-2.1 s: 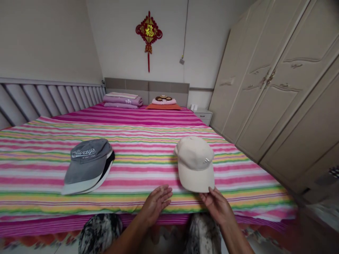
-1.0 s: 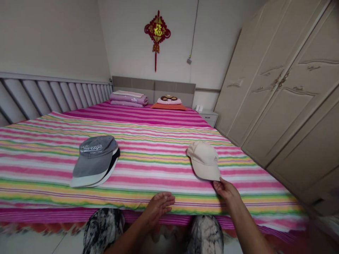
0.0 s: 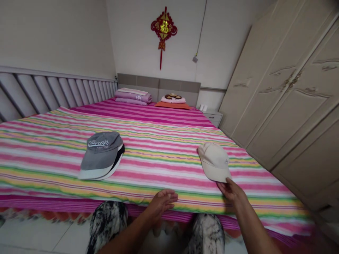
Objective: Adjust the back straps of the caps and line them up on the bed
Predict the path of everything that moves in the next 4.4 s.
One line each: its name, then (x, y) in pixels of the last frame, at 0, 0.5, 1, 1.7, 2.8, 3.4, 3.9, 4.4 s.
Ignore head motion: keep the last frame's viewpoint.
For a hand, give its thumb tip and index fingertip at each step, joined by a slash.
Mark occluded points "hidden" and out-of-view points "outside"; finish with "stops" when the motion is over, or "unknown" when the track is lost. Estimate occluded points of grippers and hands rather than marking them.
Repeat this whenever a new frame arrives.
gray cap with Always lettering: (101, 150) (101, 150) (100, 152) (102, 133) (161, 220) (168, 223) (170, 227) (163, 236)
left hand: (172, 193)/(173, 193) (140, 179)/(141, 178) (94, 174)/(93, 174) (97, 145)/(92, 139) (128, 187)/(146, 184) (137, 192)/(151, 198) (141, 193)/(151, 192) (148, 192)/(152, 190)
right hand: (224, 178)/(225, 176) (209, 195)/(210, 192) (162, 222)/(165, 222) (160, 230)/(162, 231) (181, 199)/(177, 199) unknown

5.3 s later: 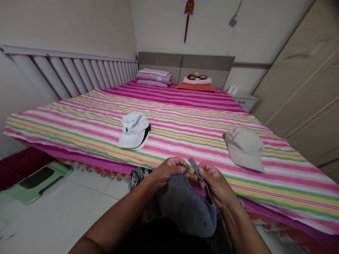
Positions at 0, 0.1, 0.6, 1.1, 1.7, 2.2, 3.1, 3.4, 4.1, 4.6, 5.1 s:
gray cap with Always lettering: (188, 205) (188, 207) (186, 206) (185, 206) (186, 205) (186, 205) (184, 197) (189, 199) (188, 199) (187, 201) (187, 206)
left hand: (186, 169)/(187, 167) (186, 170)/(187, 168) (185, 170)/(185, 166) (185, 171)/(185, 167) (186, 172)/(185, 169) (185, 174)/(182, 168) (181, 169)/(175, 172) (184, 167)/(181, 169) (190, 179)/(186, 178) (188, 176)/(185, 175) (187, 177)/(183, 174)
right hand: (199, 168)/(199, 173) (196, 169)/(196, 173) (192, 169)/(189, 177) (190, 171)/(189, 176) (191, 174)/(191, 170) (189, 174)/(189, 167) (191, 179)/(189, 175) (191, 173)/(193, 173) (196, 168)/(198, 172) (196, 165)/(197, 168) (190, 167)/(192, 167)

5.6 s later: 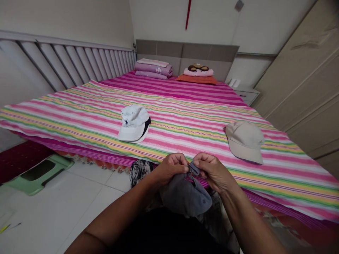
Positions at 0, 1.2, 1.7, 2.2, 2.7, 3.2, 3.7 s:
left hand: (189, 170)/(185, 167) (192, 172)/(187, 171) (190, 163)/(185, 163) (190, 162)/(184, 163) (187, 162)/(185, 163) (188, 176)/(186, 172) (187, 166)/(188, 168)
right hand: (193, 162)/(195, 163) (193, 167)/(195, 166) (193, 167)/(192, 164) (192, 165)/(190, 162) (200, 166)/(195, 158) (197, 161)/(201, 170) (200, 161)/(205, 171)

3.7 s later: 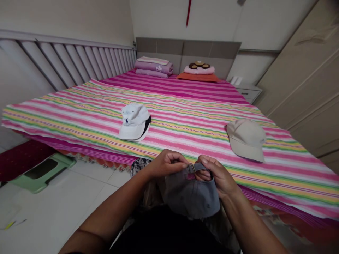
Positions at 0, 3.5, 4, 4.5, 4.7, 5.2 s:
gray cap with Always lettering: (192, 193) (189, 179) (202, 149) (216, 128) (216, 130) (216, 132)
left hand: (187, 165)/(189, 166) (173, 158)/(174, 157) (183, 140)/(191, 139) (204, 135)/(204, 131) (204, 139)/(202, 135) (207, 140)/(203, 140)

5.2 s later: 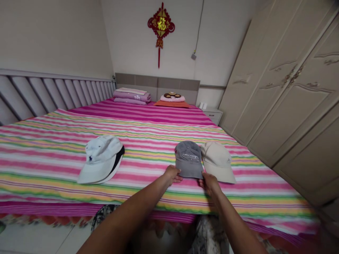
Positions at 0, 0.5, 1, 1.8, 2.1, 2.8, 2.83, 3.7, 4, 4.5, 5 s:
white cap: (101, 159) (101, 159) (101, 159) (101, 159) (99, 156) (148, 176) (152, 179) (157, 223) (156, 224) (158, 231) (151, 243)
left hand: (183, 169)/(179, 168) (171, 182)/(166, 175) (121, 198)/(121, 194) (88, 184)/(88, 187) (86, 176)/(86, 178) (137, 225)/(141, 212) (139, 230)/(143, 217) (123, 206)/(139, 187) (116, 201)/(139, 190) (123, 191)/(137, 193) (126, 203)/(134, 198)
right hand: (202, 170)/(199, 173) (197, 177)/(199, 181) (194, 178)/(193, 180) (176, 213)/(178, 213) unknown

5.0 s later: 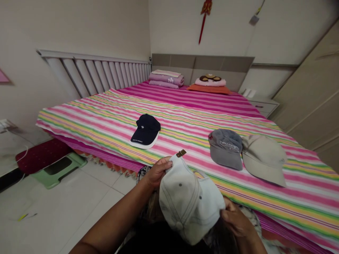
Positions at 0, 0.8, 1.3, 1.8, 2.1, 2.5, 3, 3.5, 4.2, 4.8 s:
white cap: (191, 200) (188, 201) (187, 206) (187, 207) (187, 210) (187, 210) (188, 209) (185, 207) (183, 209) (183, 210)
left hand: (173, 164)/(178, 163) (182, 169)/(182, 166) (183, 172)/(186, 165) (190, 178)/(190, 170) (194, 187)/(196, 173) (193, 184)/(193, 174) (191, 180)/(197, 173) (188, 175)/(192, 171) (190, 182)/(199, 177) (191, 184)/(199, 173)
right hand: (222, 213)/(208, 202) (224, 189)/(219, 193) (233, 183)/(218, 160) (193, 180)/(195, 173) (196, 178)/(198, 173) (216, 177)/(210, 169) (215, 176)/(215, 183) (206, 182)/(207, 190) (200, 181)/(201, 192) (199, 181)/(203, 190)

